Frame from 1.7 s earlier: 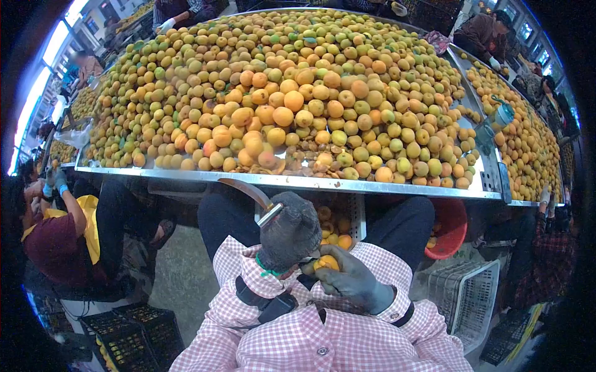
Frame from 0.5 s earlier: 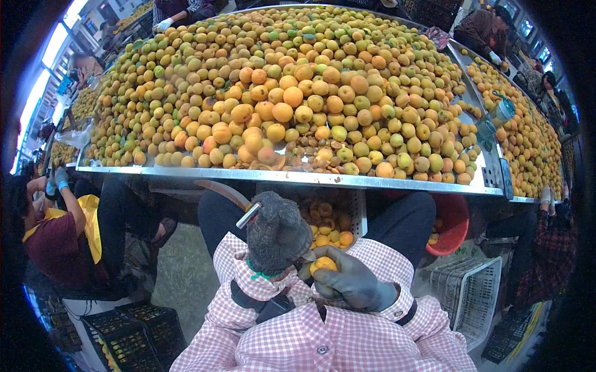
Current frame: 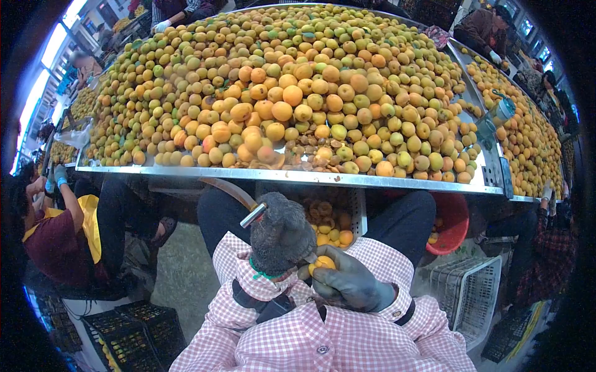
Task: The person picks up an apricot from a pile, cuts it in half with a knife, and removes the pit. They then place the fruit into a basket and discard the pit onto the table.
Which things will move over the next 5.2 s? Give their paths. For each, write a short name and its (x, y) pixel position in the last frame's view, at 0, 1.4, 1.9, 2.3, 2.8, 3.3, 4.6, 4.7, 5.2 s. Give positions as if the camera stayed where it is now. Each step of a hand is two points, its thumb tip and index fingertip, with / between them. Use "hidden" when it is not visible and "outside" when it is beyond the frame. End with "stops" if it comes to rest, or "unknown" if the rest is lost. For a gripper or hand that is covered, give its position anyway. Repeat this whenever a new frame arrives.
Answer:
curved knife with red handle: (253, 208) (245, 127) (226, 167) (271, 197) (268, 202) (326, 227) (338, 242) (338, 245) (332, 238)
orange apricot: (322, 266) (335, 166) hidden hidden hidden hidden hidden hidden hidden
yellow apricot: hidden hidden hidden hidden hidden (340, 231) (356, 246) (355, 247) (347, 245)
left hand: (273, 213)/(283, 219) (257, 120)/(271, 128) (237, 163)/(246, 172) (284, 200)/(286, 202) (286, 209)/(295, 213) (329, 244)/(323, 226) (316, 254)/(317, 237) (322, 260)/(320, 239) (328, 257)/(322, 242)
right hand: (316, 272)/(306, 257) (340, 144)/(325, 162) (311, 219)/(312, 210) (363, 127)/(361, 112) (365, 129)/(371, 113) (333, 221)/(327, 223) (340, 253)/(338, 239) (340, 256)/(340, 239) (334, 246)/(333, 239)

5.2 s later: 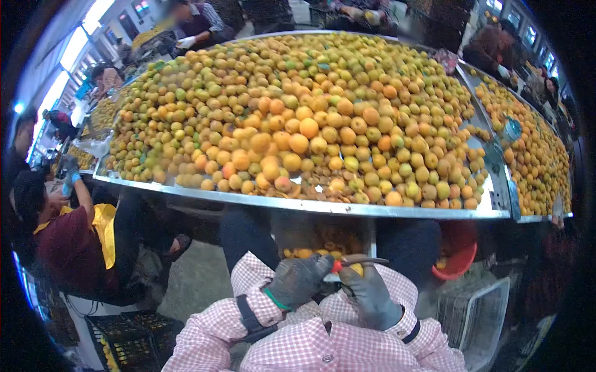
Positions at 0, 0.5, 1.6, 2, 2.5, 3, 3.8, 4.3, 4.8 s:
curved knife with red handle: (341, 263) (343, 251) (333, 253) (330, 270) (333, 256) (339, 244) (342, 251) (330, 242) (327, 247)
yellow apricot: (354, 270) (352, 263) (371, 253) (370, 260) (366, 253) (361, 241) (356, 235) (345, 231) (344, 245)
left hand: (336, 280)/(331, 267) (342, 278)/(338, 255) (331, 266)/(325, 242) (324, 279)/(326, 259) (323, 266)/(326, 251) (327, 256)/(328, 239) (348, 259)/(338, 237) (337, 252)/(326, 230) (329, 255)/(326, 242)
right hand: (341, 271)/(341, 264) (342, 269)/(349, 253) (357, 269)/(363, 236) (361, 279)/(362, 244) (363, 262)/(364, 235) (348, 245)/(358, 223) (349, 241)/(345, 219) (350, 232)/(340, 220) (337, 248)/(324, 229)

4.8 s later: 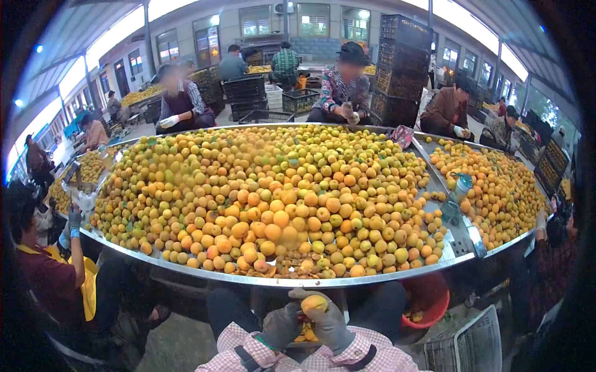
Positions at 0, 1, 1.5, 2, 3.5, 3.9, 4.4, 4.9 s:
curved knife with red handle: (302, 312) (311, 324) (308, 333) (307, 336) (309, 308) (279, 301) (311, 321) (319, 342)
yellow apricot: (314, 305) (340, 319) (334, 323) (330, 324) (317, 300) (337, 290) (317, 324) (327, 339)
left hand: (304, 318)/(300, 307) (309, 333)/(309, 315) (307, 340)/(305, 325) (303, 342)/(304, 327) (308, 315)/(304, 307) (297, 311)/(287, 298) (320, 335)/(313, 310) (319, 349)/(325, 325)
right hand: (309, 307)/(298, 296) (326, 331)/(335, 308) (318, 338)/(324, 315) (316, 339)/(319, 316) (308, 304)/(312, 293) (337, 291)/(329, 286) (321, 313)/(310, 317) (322, 324)/(310, 329)

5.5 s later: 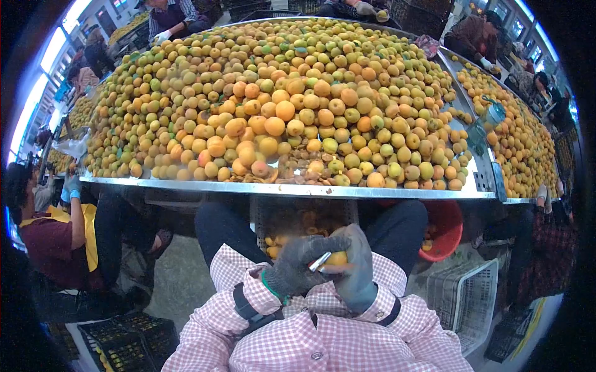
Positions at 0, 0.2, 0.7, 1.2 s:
curved knife with red handle: (319, 265) (313, 251) (312, 231) (288, 212)
yellow apricot: (336, 259) (335, 248) (331, 230) (330, 240)
left hand: (341, 277)/(346, 243) (344, 265)/(340, 229) (336, 236)/(331, 210) (316, 222)/(315, 206)
right hand: (322, 254)/(332, 244) (340, 236)/(339, 229) (334, 229)/(335, 218) (346, 230)/(323, 223)

